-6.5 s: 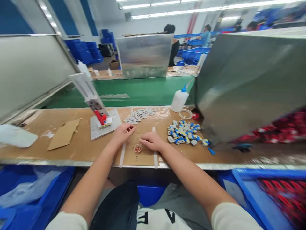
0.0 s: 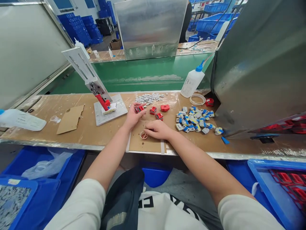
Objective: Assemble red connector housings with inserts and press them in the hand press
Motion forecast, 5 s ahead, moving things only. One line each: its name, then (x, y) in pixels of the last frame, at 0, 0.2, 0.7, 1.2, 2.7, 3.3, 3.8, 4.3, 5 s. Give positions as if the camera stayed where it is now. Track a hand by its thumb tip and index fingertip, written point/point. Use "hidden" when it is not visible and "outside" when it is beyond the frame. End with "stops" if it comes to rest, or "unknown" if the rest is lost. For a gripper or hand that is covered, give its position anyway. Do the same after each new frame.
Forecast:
red connector housing: (139, 109) (141, 109) (145, 115) (146, 116) (139, 107) (142, 109) (144, 110) (143, 108) (142, 108)
thin applicator stick: (145, 132) (145, 132) (150, 127) (154, 114) hidden (149, 110) stops
left hand: (147, 110)/(142, 105) (148, 112)/(145, 106) (152, 122)/(148, 114) (153, 123)/(149, 115) (146, 111)/(140, 105) (146, 112)/(144, 105) (147, 115)/(147, 107) (145, 112)/(145, 106) (144, 112)/(144, 105)
right hand: (144, 131)/(152, 133) (145, 130)/(154, 133) (151, 120)/(161, 126) (156, 109)/(163, 118) (152, 104)/(153, 104) (151, 109)/(152, 109) (149, 110)/(147, 111) stops

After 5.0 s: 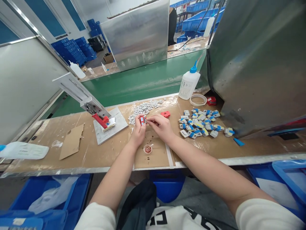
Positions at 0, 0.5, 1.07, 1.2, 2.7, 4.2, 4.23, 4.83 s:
red connector housing: (142, 119) (142, 120) (144, 122) (143, 122) (143, 126) (138, 121) stops
left hand: (144, 124)/(143, 117) (145, 125)/(144, 118) (146, 126)/(145, 118) (146, 126)/(146, 119) (144, 129)/(145, 123) (138, 116)/(140, 118) (137, 116)/(139, 118) (132, 113)/(137, 115)
right hand: (148, 121)/(146, 122) (147, 123)/(146, 125) (147, 125)/(149, 127) (147, 125)/(149, 128) (145, 128)/(148, 131) unknown

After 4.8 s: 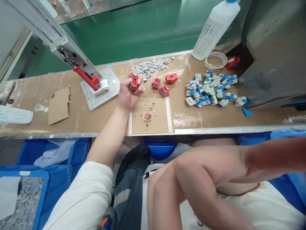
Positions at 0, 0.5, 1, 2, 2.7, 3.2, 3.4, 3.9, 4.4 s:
red connector housing: (134, 82) (134, 76) (142, 85) (147, 94) (147, 94) (147, 93) (147, 93) (148, 92) (134, 80)
left hand: (129, 70)/(135, 74) (140, 79)/(136, 74) (154, 91)/(149, 80) (156, 102)/(153, 92) (156, 101)/(152, 92) (156, 101)/(152, 92) (156, 101)/(152, 92) (155, 99)/(151, 90) (145, 81)/(137, 76)

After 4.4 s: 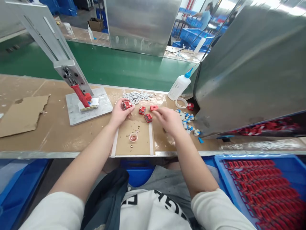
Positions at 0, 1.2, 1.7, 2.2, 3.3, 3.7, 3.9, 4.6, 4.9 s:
red connector housing: (127, 105) (132, 112) (128, 118) (129, 118) (108, 109) (95, 112) (88, 113) (72, 118) (75, 119)
red hand press lever: (81, 96) (81, 96) (81, 96) (81, 96) (81, 96) (81, 96) (81, 96) (79, 95) (46, 36)
white and blue insert: hidden (143, 103) (133, 109) (133, 112) hidden hidden hidden hidden hidden
left hand: (137, 107)/(130, 102) (134, 116)/(138, 111) (127, 105)/(131, 118) (128, 105)/(131, 118) (108, 115)/(105, 102) (100, 115)/(98, 106) (94, 115)/(92, 106) (73, 122)/(69, 112) (78, 122)/(76, 116)
right hand: (154, 113)/(155, 117) (141, 106)/(140, 97) (132, 112)/(130, 106) (131, 116)/(131, 111) (104, 102)/(104, 111) (91, 104)/(93, 114) (82, 106)/(91, 113) (75, 83)/(71, 98) (58, 54)/(63, 56)

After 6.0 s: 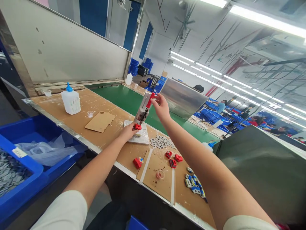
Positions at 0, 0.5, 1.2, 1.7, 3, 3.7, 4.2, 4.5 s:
red connector housing: (138, 163) (138, 163) (138, 163) (138, 164) (137, 162) (137, 162) (139, 159) (161, 152)
red hand press lever: (151, 100) (151, 125) (143, 125) (142, 128) (149, 129) (143, 128) stops
left hand: (140, 131)/(138, 126) (140, 131)/(139, 127) (139, 131)/(139, 127) (138, 134)/(139, 126) (141, 131)/(140, 127) (140, 132)/(139, 127) (136, 132)/(139, 126) (133, 129)/(135, 122)
right hand: (151, 99)/(155, 94) (144, 126)/(144, 122) (143, 138)/(136, 133) (138, 172)/(133, 164) (145, 127)/(144, 132) (137, 131)/(140, 136) (138, 166)/(136, 157) (162, 160)/(160, 148)

